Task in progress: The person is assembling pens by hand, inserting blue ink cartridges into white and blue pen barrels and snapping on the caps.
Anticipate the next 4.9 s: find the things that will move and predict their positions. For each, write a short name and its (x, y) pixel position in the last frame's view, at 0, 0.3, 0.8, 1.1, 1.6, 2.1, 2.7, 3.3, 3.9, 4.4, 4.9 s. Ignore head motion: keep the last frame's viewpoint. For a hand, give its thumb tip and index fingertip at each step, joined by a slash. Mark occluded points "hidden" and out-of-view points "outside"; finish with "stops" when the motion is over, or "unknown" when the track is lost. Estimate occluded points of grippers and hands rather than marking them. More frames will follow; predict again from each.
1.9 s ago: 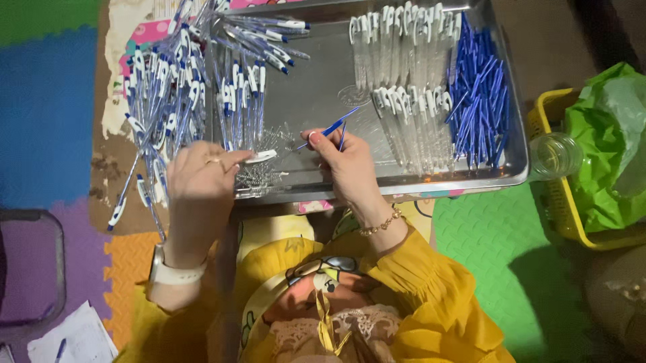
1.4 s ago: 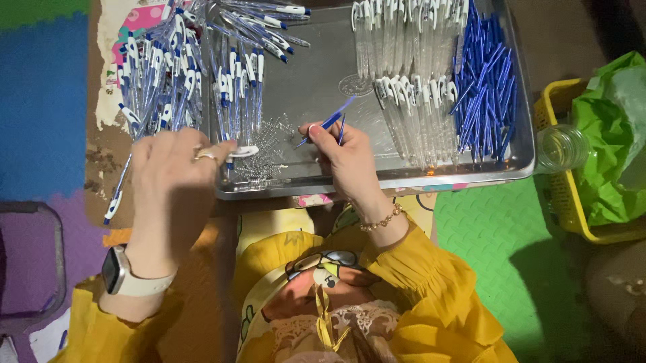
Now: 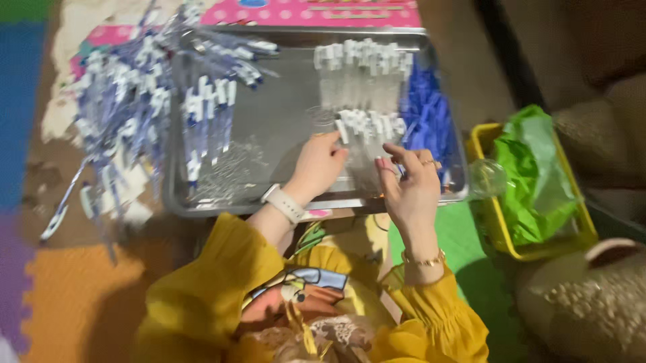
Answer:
clear pen barrel with white clip: (347, 143) (331, 150) (331, 150) (331, 150) (331, 150) (331, 150) (331, 150) (331, 150) (331, 150) hidden hidden
thin blue refill tool: hidden hidden (325, 174) (322, 154) (278, 186) (269, 187) hidden hidden hidden hidden hidden
clear pen barrel with white clip: hidden hidden hidden (215, 107) (242, 190) (247, 192) (252, 187) (241, 191) (234, 191) (216, 180) (192, 163)
blue ink cartridge with push button: hidden hidden hidden hidden hidden hidden hidden hidden hidden (273, 159) (290, 148)
left hand: (345, 151)/(340, 136) (253, 121)/(251, 107) (220, 95)/(223, 101) (222, 121)/(225, 100) (263, 200)/(258, 167) (267, 204)/(263, 175) (260, 201)/(258, 172) (256, 207)/(250, 177) (238, 198)/(247, 178) (215, 194)/(219, 176) (182, 169)/(199, 162)
right hand: (378, 161)/(385, 146) (367, 183)/(352, 159) (327, 182)/(321, 174) (324, 161)/(320, 155) (281, 189)/(278, 179) (274, 191)/(269, 183) (275, 192)/(271, 185) (267, 193)/(261, 187) (266, 166)/(256, 164) (316, 130)/(294, 131) (319, 135)/(306, 139)

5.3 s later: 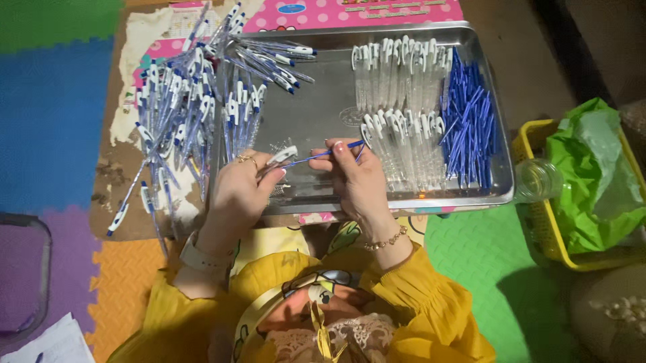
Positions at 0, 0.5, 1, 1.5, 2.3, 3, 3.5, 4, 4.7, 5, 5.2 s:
thin blue refill tool: (359, 155) (376, 161) hidden hidden (346, 176) (312, 179) hidden hidden hidden hidden hidden
clear pen barrel with white clip: (268, 166) (253, 170) (358, 147) (375, 141) (366, 152) stops
blue ink cartridge with push button: (321, 154) (350, 149) (486, 129) hidden hidden hidden hidden hidden hidden hidden hidden
clear pen barrel with white clip: hidden hidden hidden hidden hidden (299, 177) (304, 185) (303, 190) stops
left hand: (281, 173)/(277, 167) (257, 172)/(253, 170) (367, 162)/(351, 176) (383, 150)/(382, 135) (225, 130)/(226, 113) (290, 200)/(295, 174) (288, 208)/(297, 183) (288, 214)/(298, 187) (297, 216)/(298, 187) stops
right hand: (338, 143)/(331, 143) (355, 143)/(353, 131) (483, 117)/(490, 111) (409, 144)/(413, 134) (348, 190)/(339, 172) (313, 183)/(312, 172) (316, 184)/(312, 178) (315, 188)/(311, 182) (313, 194)/(311, 189) stops

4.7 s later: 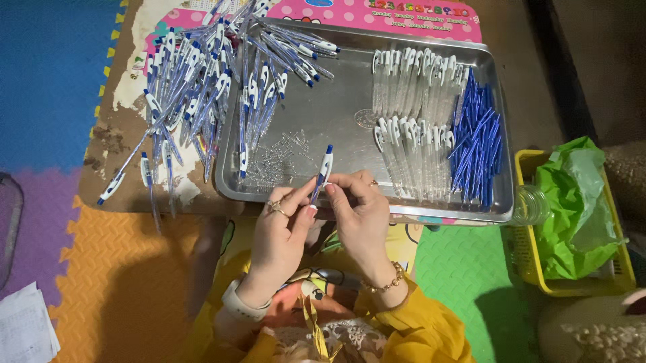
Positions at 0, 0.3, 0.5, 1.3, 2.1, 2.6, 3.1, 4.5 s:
thin blue refill tool: hidden hidden hidden (392, 155) (407, 160) hidden hidden hidden
clear pen barrel with white clip: (319, 183) (316, 185) (316, 184) (286, 189) (253, 153) (261, 160) (263, 162) (386, 151)
blue ink cartridge with push button: hidden hidden hidden (338, 159) (360, 156) (544, 147) (484, 125) hidden
left hand: (308, 207)/(313, 178) (301, 206)/(310, 180) (305, 208)/(312, 180) (273, 198)/(287, 187) (245, 163)/(254, 143) (253, 166)/(262, 157) (265, 158)/(246, 173) (276, 95)/(285, 84)
right hand: (329, 187)/(327, 182) (329, 188)/(325, 182) (327, 188)/(323, 182) (381, 132)/(354, 127) (393, 142)/(372, 144) (562, 120)/(536, 134) (482, 106)/(482, 115) (442, 159)/(446, 146)

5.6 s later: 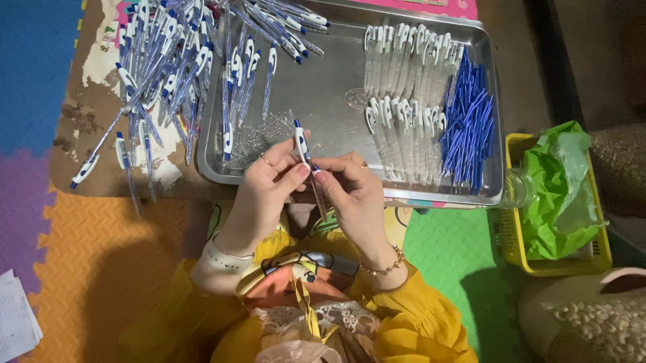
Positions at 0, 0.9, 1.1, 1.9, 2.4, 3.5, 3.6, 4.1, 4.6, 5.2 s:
thin blue refill tool: (315, 168) (312, 179) (313, 180) (343, 157) (353, 156) (378, 153) (378, 155) (373, 155) (383, 154) (371, 153)
white and blue pen: (308, 164) (305, 177) (306, 179) (299, 179) (294, 176) (315, 180) (314, 182) (312, 183) (310, 181) (309, 168)
left hand: (304, 167)/(304, 139) (303, 182)/(306, 151) (304, 185)/(306, 154) (299, 184)/(307, 163) (297, 180)/(302, 154) (298, 194)/(310, 188) (299, 193)/(309, 186) (298, 196)/(306, 189) (301, 192)/(308, 181) (287, 178)/(302, 175)
right hand: (317, 172)/(316, 161) (317, 180)/(315, 175) (318, 182)/(314, 176) (326, 149)/(312, 151) (333, 141)/(315, 138) (349, 138)/(343, 140) (349, 143)/(342, 144) (336, 148)/(335, 154) (352, 142)/(350, 150) (349, 139)/(330, 139)

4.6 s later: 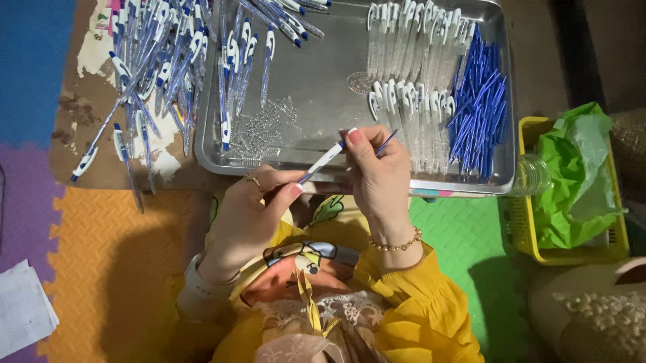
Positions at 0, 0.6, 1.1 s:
left hand: (299, 185)/(306, 173) (284, 171)/(301, 168) (279, 182)/(292, 171)
right hand: (352, 132)/(350, 141) (348, 129)/(329, 129) (347, 132)/(344, 124)

